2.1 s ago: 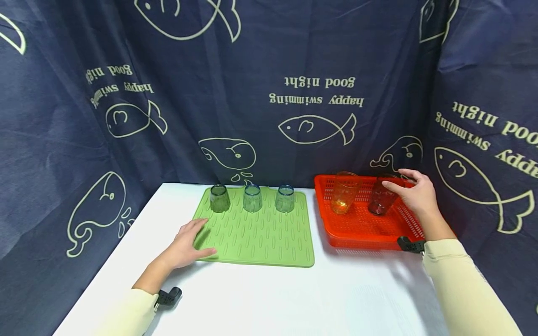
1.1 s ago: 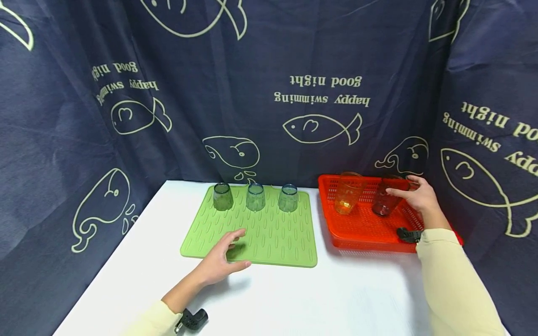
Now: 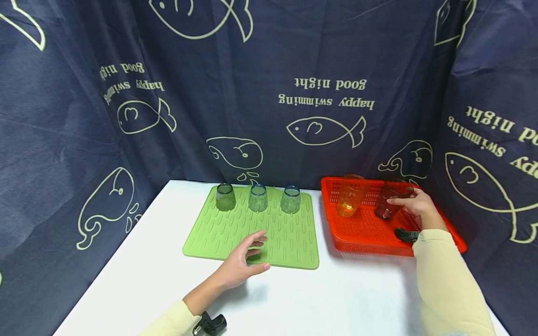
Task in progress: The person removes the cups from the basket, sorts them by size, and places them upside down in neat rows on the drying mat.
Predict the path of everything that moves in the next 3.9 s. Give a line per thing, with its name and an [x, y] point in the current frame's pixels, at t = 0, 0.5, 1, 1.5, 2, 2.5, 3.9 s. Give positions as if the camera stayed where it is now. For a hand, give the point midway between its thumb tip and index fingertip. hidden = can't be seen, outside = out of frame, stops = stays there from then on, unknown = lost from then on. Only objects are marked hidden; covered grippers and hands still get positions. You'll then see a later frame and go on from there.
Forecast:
tall smoky gray glass: [391, 200] [393, 199] [396, 196] [398, 191] [390, 191] [375, 199] [330, 231]
left hand: [269, 249] [272, 245] [274, 244] [278, 239] [279, 234] [280, 231] [294, 236]
right hand: [399, 196] [398, 194] [405, 189] [406, 183] [393, 183] [378, 192] [329, 233]

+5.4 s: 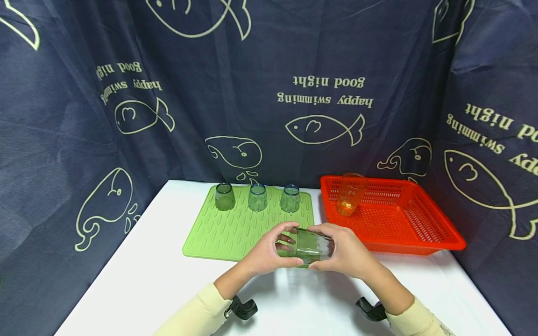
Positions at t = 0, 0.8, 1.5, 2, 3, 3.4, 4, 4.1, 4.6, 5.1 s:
tall smoky gray glass: [307, 245] [310, 243] [305, 242] [303, 241] [286, 229] [278, 226] [271, 219] [270, 217] [267, 211] [263, 208]
left hand: [302, 244] [290, 240] [283, 239] [281, 237] [250, 233] [225, 233] [207, 238] [205, 237] [200, 240] [200, 240]
right hand: [309, 251] [319, 241] [322, 241] [320, 243] [302, 232] [294, 227] [286, 219] [286, 217] [281, 210] [275, 205]

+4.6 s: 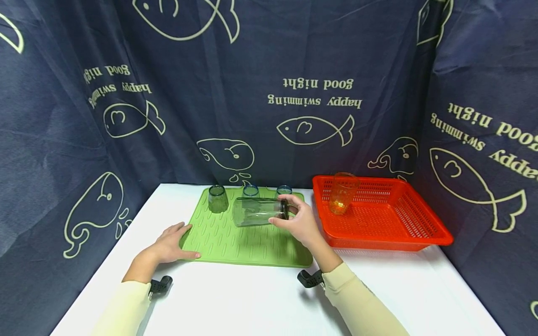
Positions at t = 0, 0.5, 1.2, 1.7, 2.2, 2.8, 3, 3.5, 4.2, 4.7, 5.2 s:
tall smoky gray glass: [260, 212] [255, 209] [248, 207] [244, 207] [242, 207] [235, 211] [232, 211] [228, 214] [224, 215] stops
right hand: [274, 210] [267, 206] [258, 201] [253, 200] [249, 198] [237, 198] [233, 199] [226, 202] [221, 202] stops

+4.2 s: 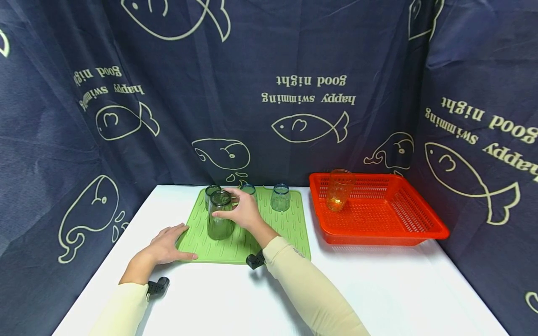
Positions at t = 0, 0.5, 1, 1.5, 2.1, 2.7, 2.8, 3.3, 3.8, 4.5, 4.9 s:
right hand: [217, 202] [215, 204] [214, 205] [215, 206] [216, 206] [216, 207] [216, 206] [217, 207] [218, 208] [243, 214] [268, 218]

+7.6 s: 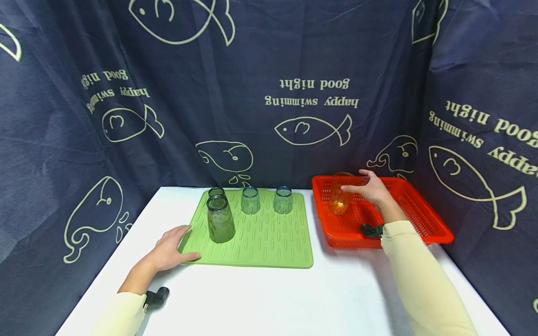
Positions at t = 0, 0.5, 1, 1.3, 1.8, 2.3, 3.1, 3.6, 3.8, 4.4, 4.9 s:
tall amber glass: [340, 194] [340, 194] [340, 194] [340, 194] [341, 195] [344, 192] [341, 197] [337, 198] [334, 199] [323, 203] [306, 221]
left hand: [194, 242] [201, 245] [214, 250] [221, 251] [229, 252] [236, 250] [250, 238] [258, 228] [261, 225] [266, 223] [270, 223]
right hand: [354, 179] [352, 182] [347, 189] [346, 191] [347, 191] [349, 188] [347, 194] [342, 195] [340, 195] [328, 202] [310, 218]

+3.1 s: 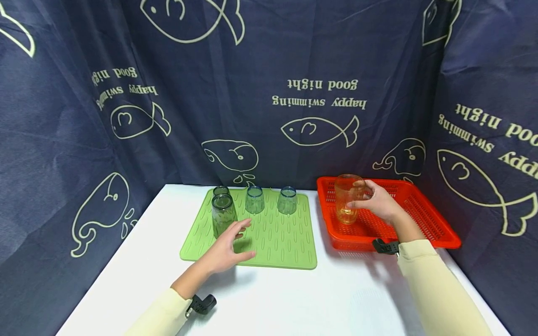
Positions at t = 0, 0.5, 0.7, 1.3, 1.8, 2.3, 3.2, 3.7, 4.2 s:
tall amber glass: [348, 199] [344, 199] [341, 200] [331, 204] [314, 221] [302, 233] [293, 239] stops
left hand: [254, 237] [263, 228] [266, 225] [271, 223] [275, 223] [281, 227] [286, 235] [282, 233] [274, 233]
right hand: [352, 195] [348, 196] [346, 196] [334, 203] [316, 218] [301, 234] [294, 243] [298, 238] [311, 233]

